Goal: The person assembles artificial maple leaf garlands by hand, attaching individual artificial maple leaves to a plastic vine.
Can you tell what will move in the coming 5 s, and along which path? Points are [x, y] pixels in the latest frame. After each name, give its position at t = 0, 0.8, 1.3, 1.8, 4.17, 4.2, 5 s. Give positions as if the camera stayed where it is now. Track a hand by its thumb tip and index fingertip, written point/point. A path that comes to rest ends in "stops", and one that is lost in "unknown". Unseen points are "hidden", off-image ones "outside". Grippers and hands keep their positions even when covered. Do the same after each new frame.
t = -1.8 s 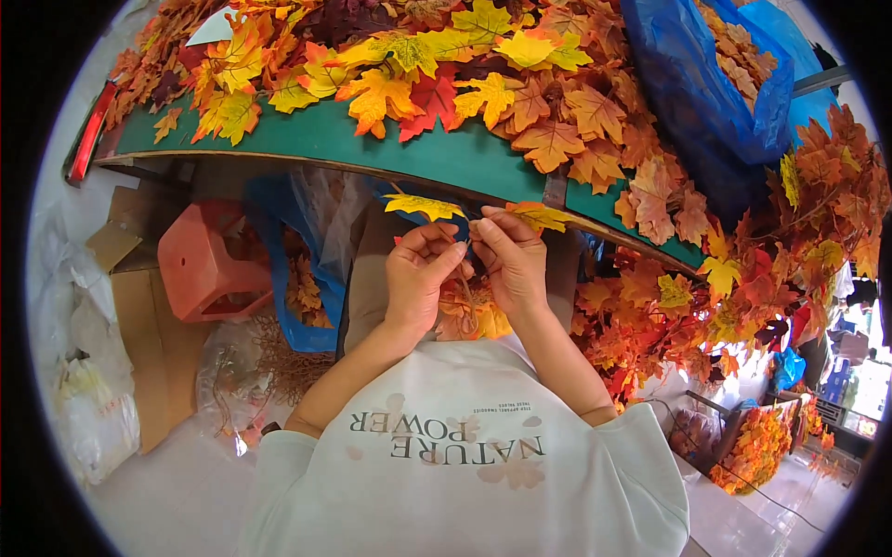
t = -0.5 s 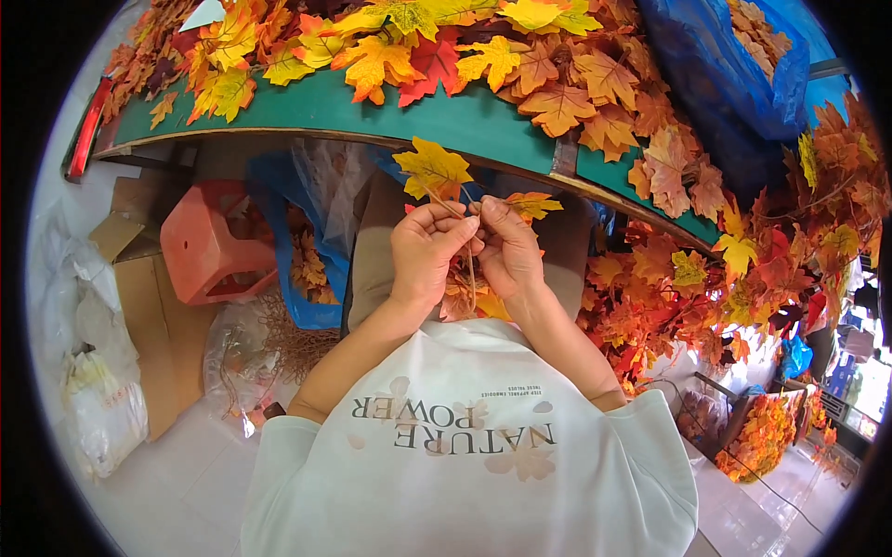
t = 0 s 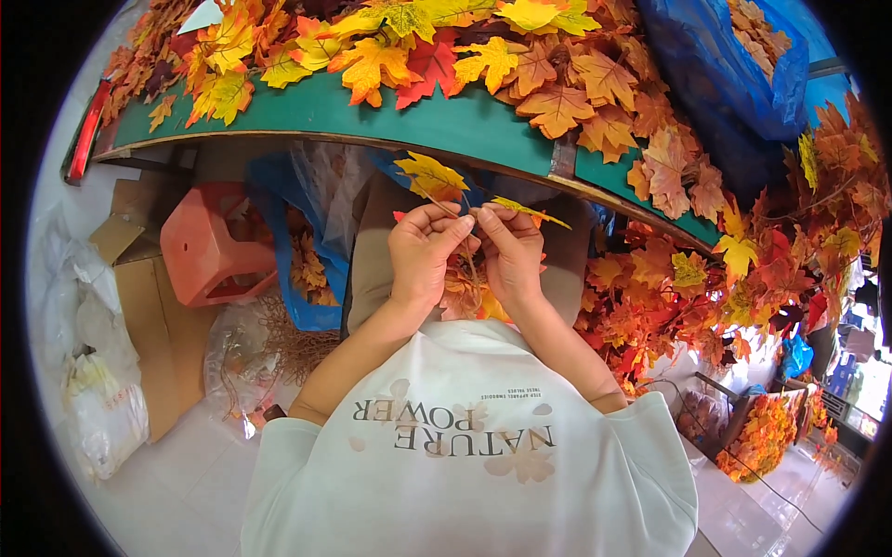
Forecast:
yellow maple leaf sprig: [474, 198] [480, 196] [482, 196] [483, 194] [483, 219] [483, 218] [452, 191]
left hand: [466, 220]/[458, 210] [469, 218]/[463, 206] [469, 220]/[465, 208] [470, 223]/[468, 212] [470, 230]/[469, 214] [469, 230]/[468, 214] [461, 242]/[455, 204]
right hand: [488, 209]/[487, 207] [489, 215]/[494, 209] [488, 217]/[492, 204] [485, 227]/[491, 213] [481, 232]/[487, 224] [480, 233]/[486, 225] [442, 242]/[445, 213]

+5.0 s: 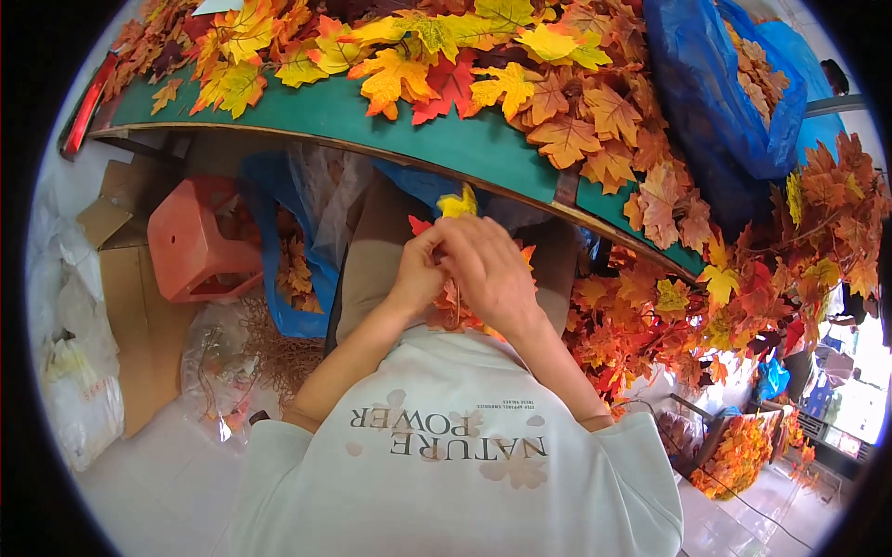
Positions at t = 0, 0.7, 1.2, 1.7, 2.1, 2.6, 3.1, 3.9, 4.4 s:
plastic vine garland with maple leaves: [460, 304] [467, 299] [471, 302] [481, 292] [493, 263] [470, 287] [461, 247] [487, 288] [464, 279]
yellow maple leaf sprig: [460, 209] [495, 243] hidden hidden hidden [420, 275] [363, 244] [475, 297] [452, 299]
left hand: [462, 259]/[459, 221] [474, 267]/[449, 200] [473, 264]/[451, 197] [444, 252]/[459, 228] [452, 325]/[436, 309] [423, 235]/[415, 225] [336, 231]/[329, 214] [454, 296]/[451, 286] [417, 336]/[411, 326]
right hand: [449, 259]/[456, 231] [498, 245]/[505, 209] [483, 241]/[472, 235] [470, 293]/[466, 287] [478, 310]/[466, 297] [556, 179]/[548, 175] [418, 318]/[397, 266] [612, 104]/[611, 81] [550, 57]/[548, 50]

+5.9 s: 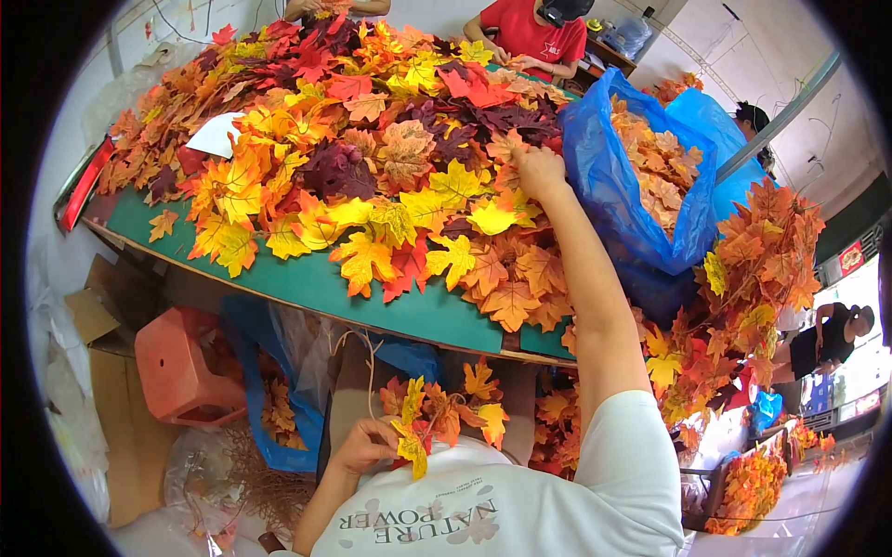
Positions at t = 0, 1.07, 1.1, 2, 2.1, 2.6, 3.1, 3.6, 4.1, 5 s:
plastic vine garland with maple leaves: [439, 407] [455, 417] [455, 417] [447, 427] [448, 428] [446, 426] [447, 419] [446, 423] [443, 401] [441, 399]
yellow maple leaf sprig: [411, 425] [436, 417] [436, 417] hidden hidden hidden hidden hidden hidden hidden
orange maple leaf sprig: [510, 148] [558, 161] [554, 166] [463, 359] [461, 356] [460, 355] [460, 351] [452, 365] [444, 372] [405, 384]
left hand: [401, 457]/[397, 447] [420, 430]/[420, 421] [421, 426]/[421, 417] [443, 387]/[438, 373] [443, 388]/[439, 372] [444, 389]/[439, 372] [445, 384]/[439, 354] [436, 389]/[433, 366] [408, 371]/[417, 374] [391, 389]/[392, 382]
right hand: [531, 167]/[523, 152] [586, 157]/[588, 153] [584, 160]/[587, 156] [461, 375]/[451, 375] [462, 373]/[452, 374] [460, 374]/[450, 378] [455, 374]/[444, 378] [443, 387]/[435, 388] [434, 394]/[427, 404] [438, 232]/[429, 226]

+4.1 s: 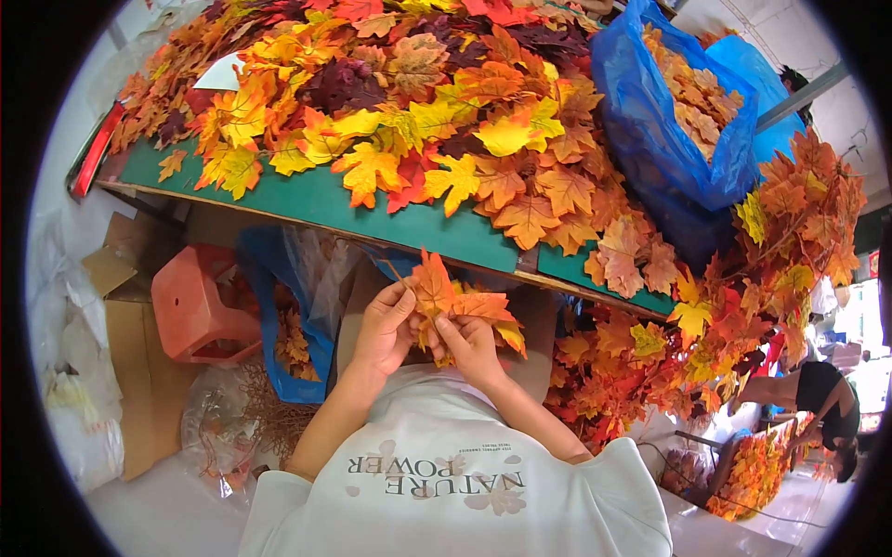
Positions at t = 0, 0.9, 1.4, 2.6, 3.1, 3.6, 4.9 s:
plastic vine garland with maple leaves: [449, 327] [443, 322] [447, 330] [442, 345] [439, 340] [458, 307] [443, 323]
orange maple leaf sprig: [452, 294] [405, 303] [435, 322] hidden hidden hidden hidden
red and purple maple leaf sprig: [411, 181] [418, 178] [499, 61] [456, 256] [459, 291] [419, 320] [378, 365]
left hand: [411, 291]/[422, 294] [389, 308]/[392, 301] [420, 314]/[424, 297] [449, 304]/[441, 269] [440, 305]/[437, 280] [404, 301]/[415, 300] [386, 314]/[388, 308]
right hand: [440, 319]/[431, 330] [450, 143]/[441, 136] [523, 82]/[521, 82] [460, 282]/[457, 283] [454, 301]/[453, 301] [430, 339]/[433, 321] [648, 267]/[652, 245]

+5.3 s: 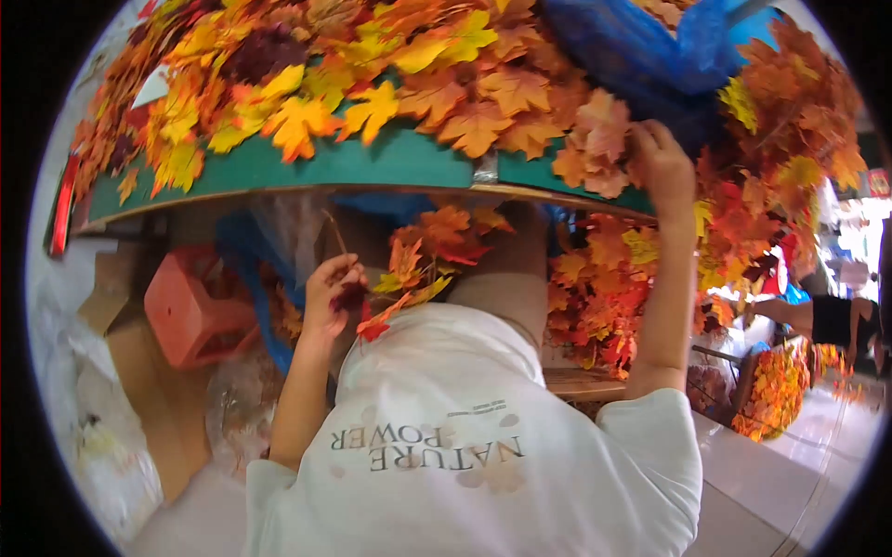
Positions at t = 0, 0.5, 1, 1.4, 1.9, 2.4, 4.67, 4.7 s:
plastic vine garland with maple leaves: [415, 265] [391, 275] [364, 266] [318, 278] [256, 293] [318, 300] [443, 363] [443, 363]
red and purple maple leaf sprig: [362, 315] [313, 317] [266, 309] [216, 349] [156, 325] [159, 329] [399, 402] [399, 401]
tan-orange maple leaf sprig: [638, 167] [635, 154] [698, 115] [454, 244] [401, 281] [571, 212] [443, 333] [444, 333]
left hand: [355, 270]/[355, 256] [301, 269]/[304, 252] [245, 280]/[245, 270] [191, 302]/[188, 289] [105, 281]/[93, 258] [73, 324]/[86, 284] [424, 355]/[401, 303] [424, 355]/[401, 303]
right hand: [647, 148]/[639, 126] [645, 123]/[630, 101] [693, 121]/[693, 116] [449, 257]/[441, 248] [418, 289]/[399, 264] [584, 241]/[570, 226] [445, 321]/[434, 331] [444, 321]/[433, 330]

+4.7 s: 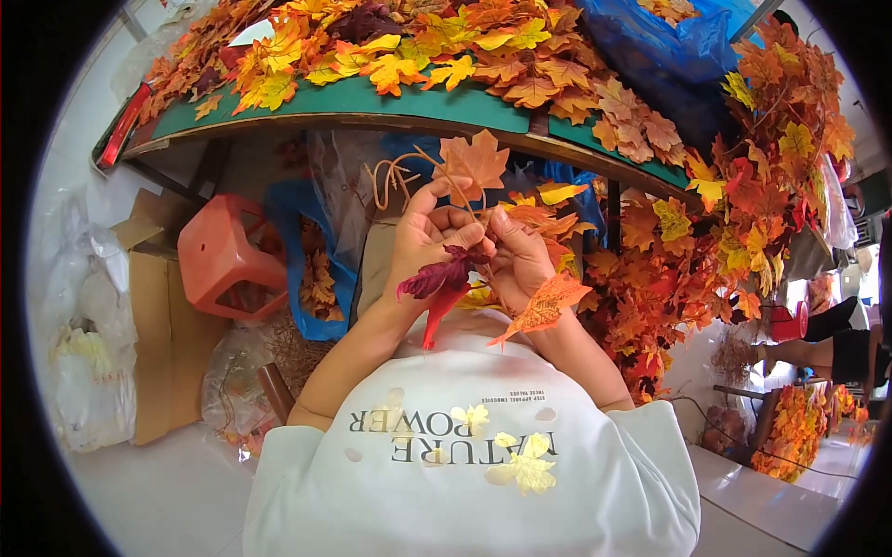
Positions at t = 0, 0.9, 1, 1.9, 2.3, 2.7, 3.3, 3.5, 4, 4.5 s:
plastic vine garland with maple leaves: [495, 251] [493, 255] [492, 255] [481, 252] [481, 250] [477, 254] [462, 255] [448, 231] [438, 232] [442, 235]
red and purple maple leaf sprig: [443, 287] [442, 288] [442, 288] [438, 294] [433, 292] [448, 306] [437, 275] [410, 272] [401, 272] [420, 282]
tan-orange maple leaf sprig: [499, 223] [495, 224] [494, 225] [486, 223] [487, 226] [482, 198] [452, 176] [439, 189] [439, 206] [435, 213]
left hand: [481, 228]/[467, 183] [483, 227]/[469, 185] [482, 228]/[468, 185] [478, 230]/[456, 165] [476, 231]/[457, 167] [475, 242]/[463, 167] [429, 192]/[436, 171] [367, 167]/[384, 166] [339, 164]/[343, 156] [377, 172]/[377, 162]
right hand: [502, 208]/[490, 219] [503, 210]/[488, 219] [502, 210]/[487, 219] [489, 224]/[490, 210] [490, 229]/[486, 221] [482, 211]/[485, 190] [441, 226]/[436, 200] [425, 271]/[424, 182] [428, 270]/[415, 206] [486, 239]/[474, 204]

